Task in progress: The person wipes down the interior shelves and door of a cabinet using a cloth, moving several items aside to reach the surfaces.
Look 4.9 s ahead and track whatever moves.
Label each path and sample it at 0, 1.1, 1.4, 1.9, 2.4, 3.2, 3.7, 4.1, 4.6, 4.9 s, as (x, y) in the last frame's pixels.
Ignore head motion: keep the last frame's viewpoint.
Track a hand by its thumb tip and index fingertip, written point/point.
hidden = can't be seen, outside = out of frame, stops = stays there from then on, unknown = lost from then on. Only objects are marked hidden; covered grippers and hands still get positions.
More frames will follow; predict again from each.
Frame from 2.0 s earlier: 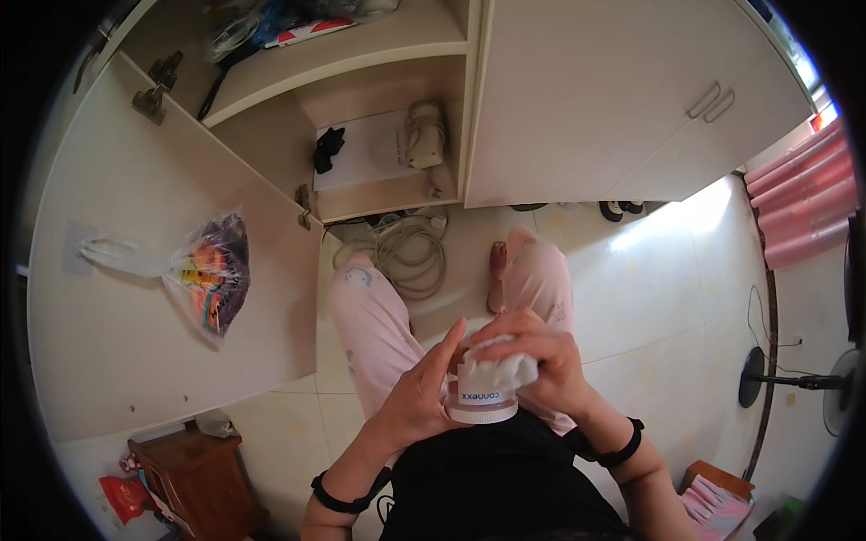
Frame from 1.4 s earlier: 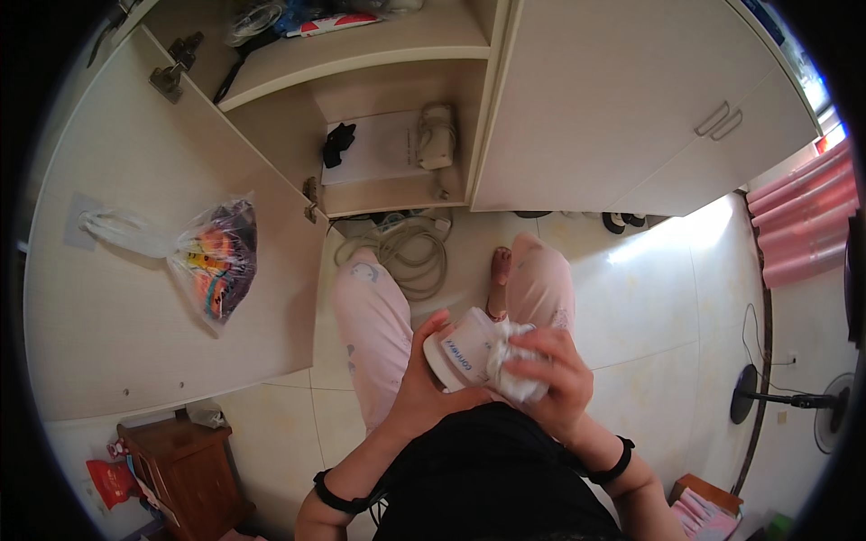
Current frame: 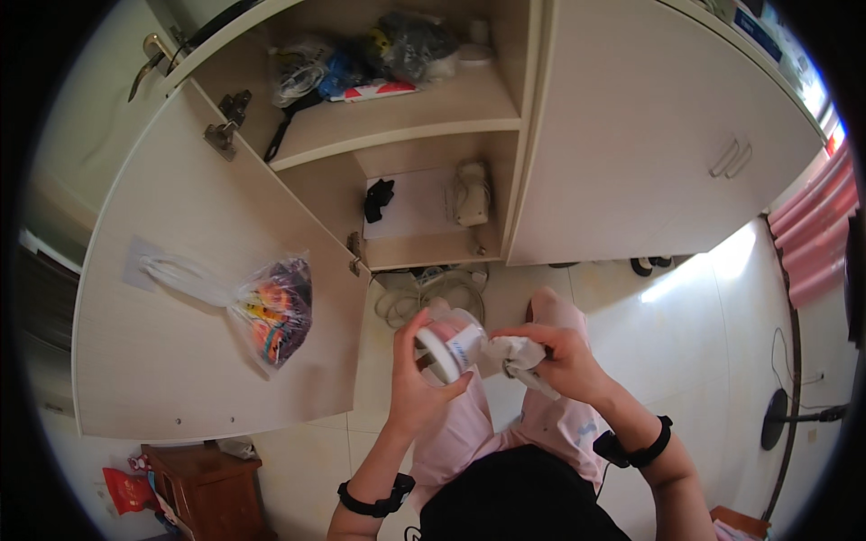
white jar with green label: (449, 344) (404, 209) (412, 201) stops
crumpled white cloth: (516, 357) (436, 257) (442, 255) (459, 244) (480, 338) (544, 379) (576, 363) (560, 380) (581, 379) (596, 360)
black strap with mount: (379, 199) (379, 199) (381, 197) (386, 226) (425, 367) (493, 395) (477, 384) (477, 371) (468, 353) (490, 378)
left hand: (467, 376)/(424, 313) (422, 224)/(392, 200) (392, 214)/(377, 218) (374, 238)/(366, 227) (395, 318)/(413, 277) (476, 409)/(481, 361) (477, 386)/(479, 394) (464, 362)/(485, 364) (420, 346)/(451, 348) (443, 392)/(443, 353)
right hand: (524, 360)/(498, 335) (436, 267)/(435, 251) (441, 265)/(440, 251) (456, 261)/(456, 245) (473, 350)/(451, 320) (519, 396)/(521, 337) (570, 360)/(560, 336) (536, 369)/(535, 361) (562, 375)/(566, 374) (577, 369)/(579, 356)

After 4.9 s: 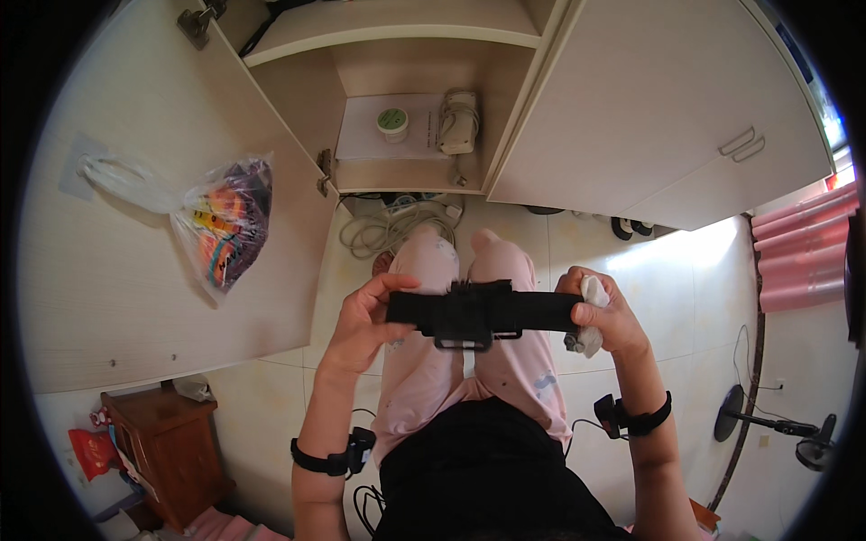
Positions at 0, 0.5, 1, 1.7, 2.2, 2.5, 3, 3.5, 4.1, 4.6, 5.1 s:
crumpled white cloth: (591, 308) (548, 287) (532, 291) (510, 362) (520, 369) (533, 293) (499, 254) (417, 187) (386, 184) (428, 157) (437, 47)
black strap with mount: (474, 314) (471, 316) (477, 314) (492, 299) (488, 298) (483, 293) (431, 237) (376, 167) (352, 133) stops
left hand: (413, 328)/(416, 282) (435, 324)/(428, 305) (457, 333)/(467, 288) (468, 302)/(487, 287) (484, 303)/(480, 285) (479, 312)/(475, 281) (428, 256)/(432, 218) (362, 191)/(346, 164) (365, 195)/(353, 179) (417, 180)/(406, 146) (432, 5)/outside
right hand: (571, 315)/(571, 302) (525, 299)/(535, 283) (508, 295)/(516, 273) (505, 348)/(497, 331) (521, 363)/(502, 349) (503, 306)/(509, 277) (465, 215)/(456, 245) (388, 168)/(392, 177) (362, 153)/(367, 160) (431, 165)/(424, 134) (457, 57)/(432, 11)

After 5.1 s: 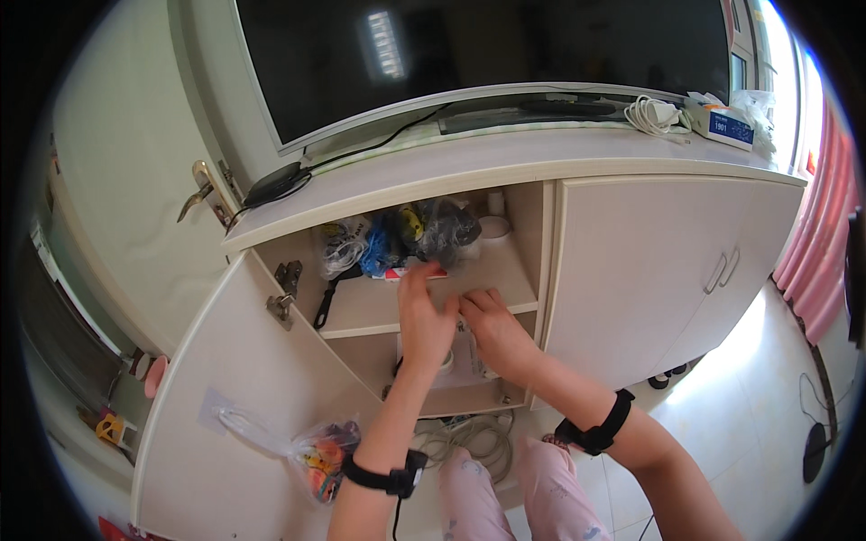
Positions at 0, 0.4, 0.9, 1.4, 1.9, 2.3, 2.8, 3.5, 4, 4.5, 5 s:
crumpled white cloth: (464, 326) (477, 315) (540, 399) (599, 500) (563, 490) (546, 491) (566, 480) (589, 466) (600, 466) (569, 474) (518, 459)
clear bag of gray and blue items with yellow print: (438, 230) (444, 222) (466, 371) (518, 508) (511, 500) (508, 504) (515, 488) (520, 491) (523, 500) stops
left hand: (454, 292)/(440, 268) (445, 237)/(422, 219) (387, 403)/(396, 389) (456, 523)/(471, 515) (454, 521)/(467, 510) (460, 520)/(466, 511) (469, 529)/(469, 527) (499, 525)/(502, 496) (509, 535)/(524, 525) outside/(520, 533) outside/(521, 527)
right hand: (480, 329)/(455, 297) (497, 322)/(474, 296) (545, 413)/(547, 380) (597, 510)/(608, 485) (576, 502)/(561, 488) (563, 501)/(546, 487) outside/(524, 533) (590, 477)/(578, 459) (608, 475)/(599, 460) (584, 494)/(565, 483) (538, 472)/(519, 464)

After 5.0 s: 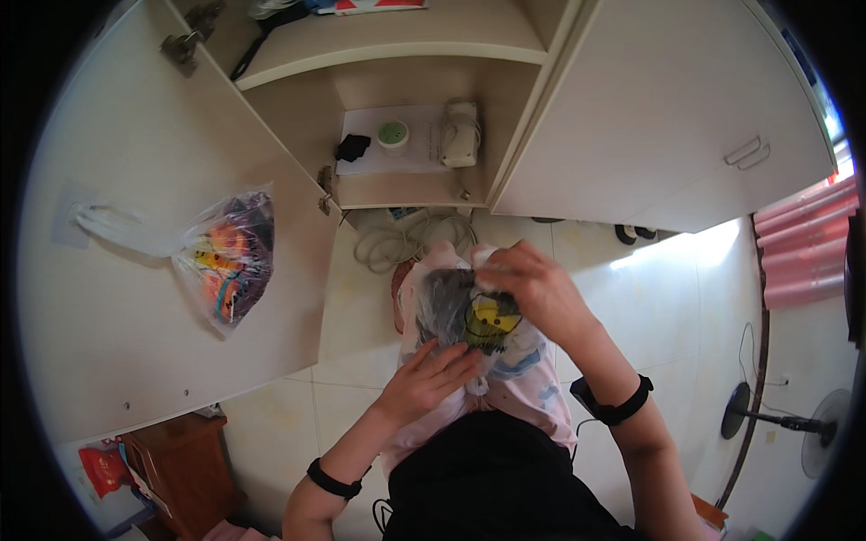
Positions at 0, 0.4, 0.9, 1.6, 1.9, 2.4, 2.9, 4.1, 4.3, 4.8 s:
crumpled white cloth: (484, 265) (488, 266) (497, 359) (479, 364) (500, 349) (500, 379) (482, 380) (472, 371) (523, 323) (540, 352)
clear bag of gray and blue items with yellow print: (476, 322) (484, 327) (453, 373) (464, 401) (450, 383) (420, 367) (411, 374) (463, 368) (472, 369) (483, 343)
left hand: (448, 379)/(474, 361) (453, 383)/(474, 369) (444, 370)/(408, 328) (439, 404)/(433, 390) (406, 372)/(406, 353) (382, 357)/(372, 323) (374, 350)/(379, 323) (469, 424)/(428, 347) (470, 422)/(432, 339) (485, 410)/(428, 314)
right hand: (507, 290)/(485, 273) (524, 287)/(494, 274) (519, 384)/(495, 364) (510, 382)/(483, 367) (519, 378)/(498, 355) (518, 396)/(494, 383) (494, 408)/(475, 385) (507, 377)/(488, 356) (541, 344)/(525, 326) (541, 361)/(542, 332)

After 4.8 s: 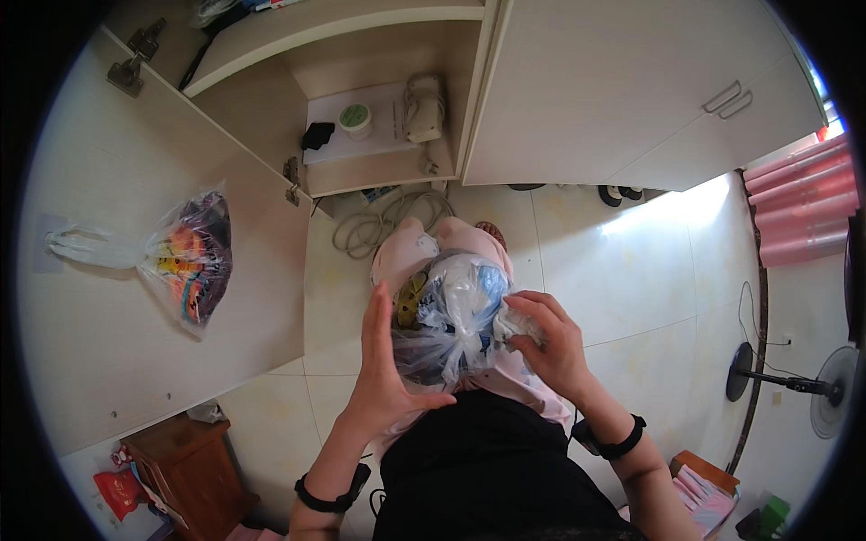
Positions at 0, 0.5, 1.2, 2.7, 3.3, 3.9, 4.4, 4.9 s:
crumpled white cloth: (514, 323) (521, 277) (443, 299) hidden (441, 374) (467, 297) (428, 319) (508, 363)
clear bag of gray and blue items with yellow print: (449, 319) (456, 310) (446, 321) (433, 325) (432, 353) (473, 367) (442, 367) (403, 339)
left hand: (457, 390)/(387, 293) (449, 355)/(429, 304) (450, 353)/(438, 311) (449, 368)/(471, 350) (442, 381)/(386, 319) (434, 398)/(434, 353) (407, 383)/(380, 331) (366, 346)/(356, 320)
right hand: (517, 333)/(514, 302) (531, 295)/(516, 272) (472, 306)/(446, 288) (473, 295)/(445, 283) (458, 379)/(437, 367) (482, 311)/(455, 293) (461, 336)/(430, 309) (524, 371)/(505, 359)

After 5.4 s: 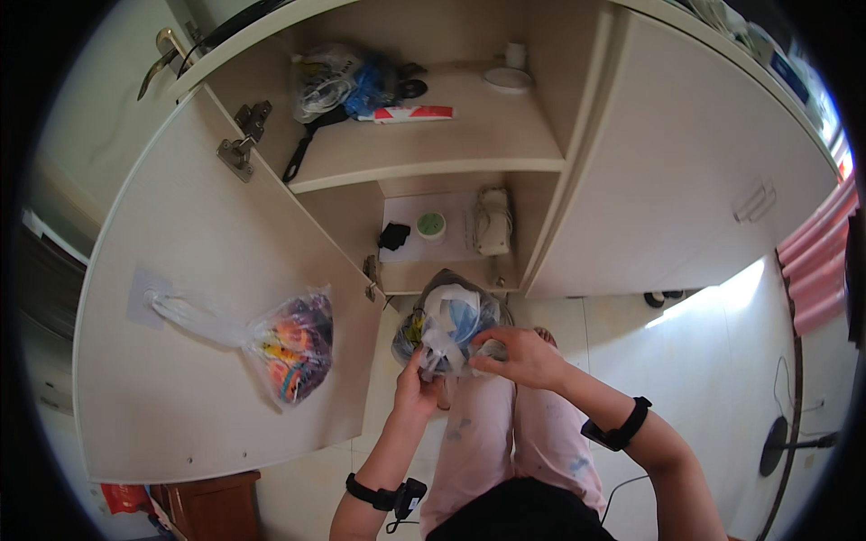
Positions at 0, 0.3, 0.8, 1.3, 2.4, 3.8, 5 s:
crumpled white cloth: (490, 354) (446, 283) (438, 265) (496, 256) (526, 295) (569, 403) (557, 450)
clear bag of gray and blue items with yellow print: (447, 325) (406, 257) (397, 219) stops
red and white tube: (410, 114) (410, 114) (410, 114) (410, 114) (466, 304) (527, 438) (519, 460)
left hand: (417, 346)/(423, 339) (395, 275)/(402, 276) (411, 244)/(414, 244) (476, 233)/(484, 224) (451, 300)/(456, 271) (503, 437)/(521, 410) (534, 454)/(527, 403)
right hand: (484, 362)/(476, 340) (439, 299)/(437, 264) (432, 275)/(430, 244) (481, 266)/(485, 252) (549, 306)/(539, 272) (570, 415)/(576, 403) (571, 454)/(565, 424)

